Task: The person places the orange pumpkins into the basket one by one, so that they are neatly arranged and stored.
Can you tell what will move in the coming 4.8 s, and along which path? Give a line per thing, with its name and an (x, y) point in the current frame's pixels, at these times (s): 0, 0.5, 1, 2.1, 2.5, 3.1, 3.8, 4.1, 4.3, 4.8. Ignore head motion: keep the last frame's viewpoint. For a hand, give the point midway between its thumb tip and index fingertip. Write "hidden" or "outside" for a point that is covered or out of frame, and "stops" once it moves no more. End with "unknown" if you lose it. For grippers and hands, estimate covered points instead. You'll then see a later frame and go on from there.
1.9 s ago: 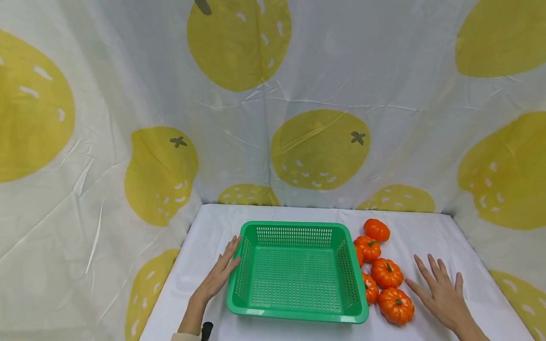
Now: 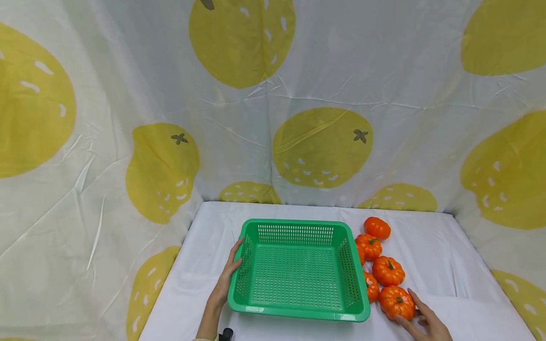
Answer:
small orange pumpkin: (397, 303) (400, 300) (392, 272) (324, 234) (314, 231) (284, 238) (270, 252) stops
right hand: (409, 305) (412, 301) (406, 271) (336, 232) (324, 230) (292, 236) (279, 249) stops

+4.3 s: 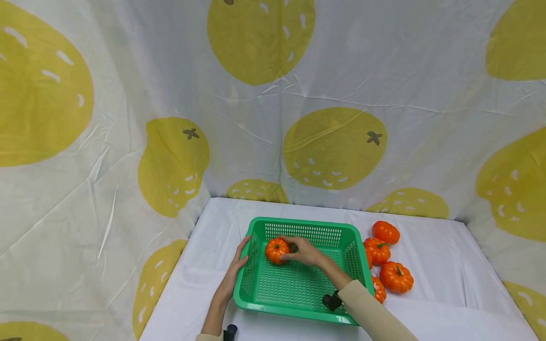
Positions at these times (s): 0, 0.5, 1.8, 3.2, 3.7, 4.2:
small orange pumpkin: (396, 278) (396, 278) (396, 278) (396, 278) (399, 278) (407, 286)
right hand: (285, 248) (283, 248) (336, 227) (410, 276) (410, 279) (419, 287)

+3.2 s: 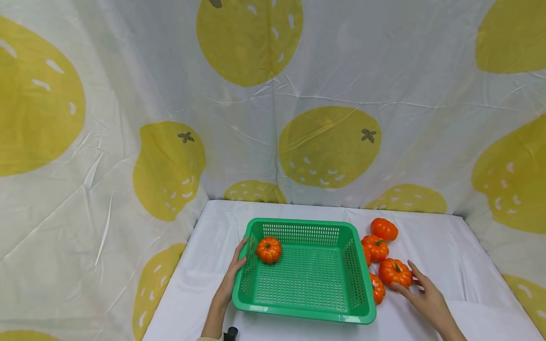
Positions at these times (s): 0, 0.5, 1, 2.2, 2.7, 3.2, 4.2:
small orange pumpkin: (395, 274) (396, 275) (404, 283) (397, 250) (351, 220) (316, 222) (292, 241)
right hand: (409, 272) (409, 275) (418, 284) (409, 250) (364, 218) (326, 220) (300, 239)

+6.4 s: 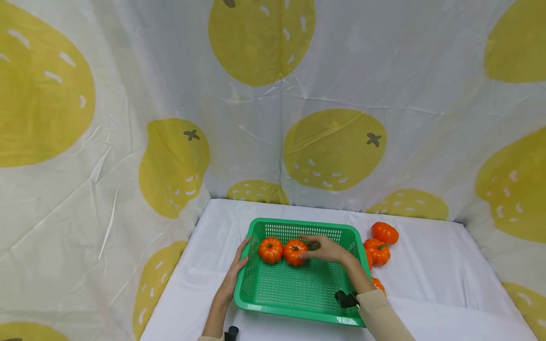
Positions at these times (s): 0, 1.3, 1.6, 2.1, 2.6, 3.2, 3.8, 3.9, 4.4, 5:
small orange pumpkin: (377, 252) (377, 252) (377, 252) (377, 252) (378, 253) (393, 266) (391, 265) (390, 264) (393, 249) (359, 230)
right hand: (306, 246) (398, 250) (393, 254) (389, 254) (388, 253) (404, 266) (403, 264) (402, 263) (405, 247) (369, 229)

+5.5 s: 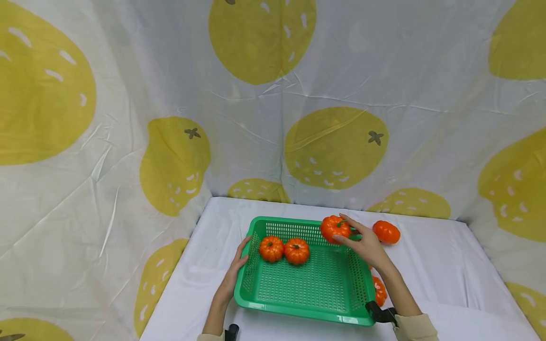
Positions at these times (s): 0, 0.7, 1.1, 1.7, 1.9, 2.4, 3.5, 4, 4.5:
small orange pumpkin: (335, 229) (324, 244) (324, 248) (323, 254) stops
right hand: (344, 227) (329, 240) (329, 245) (329, 251) (330, 252) (331, 253) (393, 233) stops

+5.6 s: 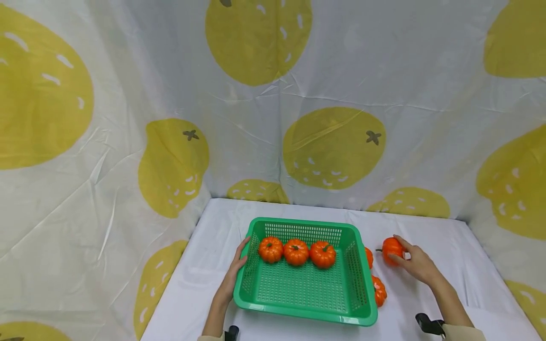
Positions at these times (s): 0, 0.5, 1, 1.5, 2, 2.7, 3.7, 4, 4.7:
small orange pumpkin: (392, 251) (385, 250) (390, 259) (390, 265) (395, 271) (398, 276) (344, 228) (321, 229) (284, 258)
right hand: (399, 247) (394, 249) (400, 256) (399, 263) (406, 272) (407, 274) (354, 226) (330, 227) (292, 256)

